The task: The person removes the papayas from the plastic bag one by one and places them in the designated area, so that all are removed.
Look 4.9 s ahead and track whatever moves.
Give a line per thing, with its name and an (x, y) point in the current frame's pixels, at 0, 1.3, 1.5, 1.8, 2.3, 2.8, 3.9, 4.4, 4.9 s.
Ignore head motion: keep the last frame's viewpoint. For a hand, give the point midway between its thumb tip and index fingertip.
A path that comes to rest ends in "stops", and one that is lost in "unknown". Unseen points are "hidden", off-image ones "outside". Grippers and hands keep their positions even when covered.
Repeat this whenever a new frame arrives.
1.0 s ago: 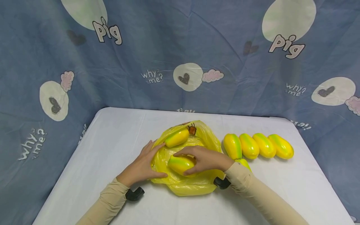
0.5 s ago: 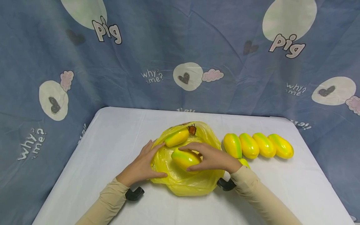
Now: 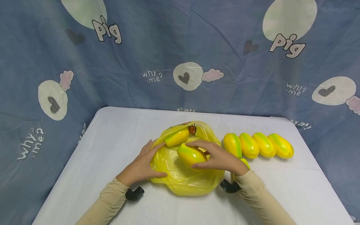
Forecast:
yellow-green papaya: (192, 156) (235, 146) (237, 146) (244, 149) (259, 156) (265, 166) (260, 173) stops
right hand: (183, 155) (230, 142) (233, 142) (239, 145) (253, 150) (258, 159) (253, 163) (258, 161) (253, 151)

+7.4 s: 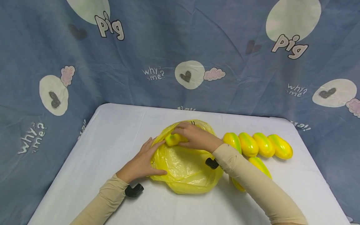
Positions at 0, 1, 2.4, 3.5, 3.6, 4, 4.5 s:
yellow-green papaya: (175, 139) (178, 144) (185, 141) (213, 136) (218, 137) (236, 135) (256, 140)
right hand: (170, 139) (172, 144) (177, 142) (208, 135) (213, 134) (232, 133) (252, 139)

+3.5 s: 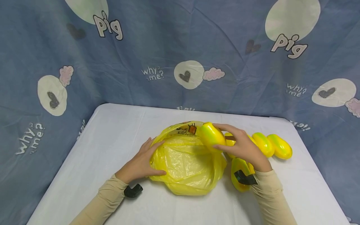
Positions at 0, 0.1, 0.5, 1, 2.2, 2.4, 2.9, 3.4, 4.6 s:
yellow-green papaya: (213, 136) (218, 137) (235, 136) (255, 140) (277, 162) (277, 164) (277, 170) stops
right hand: (207, 135) (212, 134) (231, 133) (251, 139) (273, 157) (273, 158) (271, 165) (269, 165) unknown

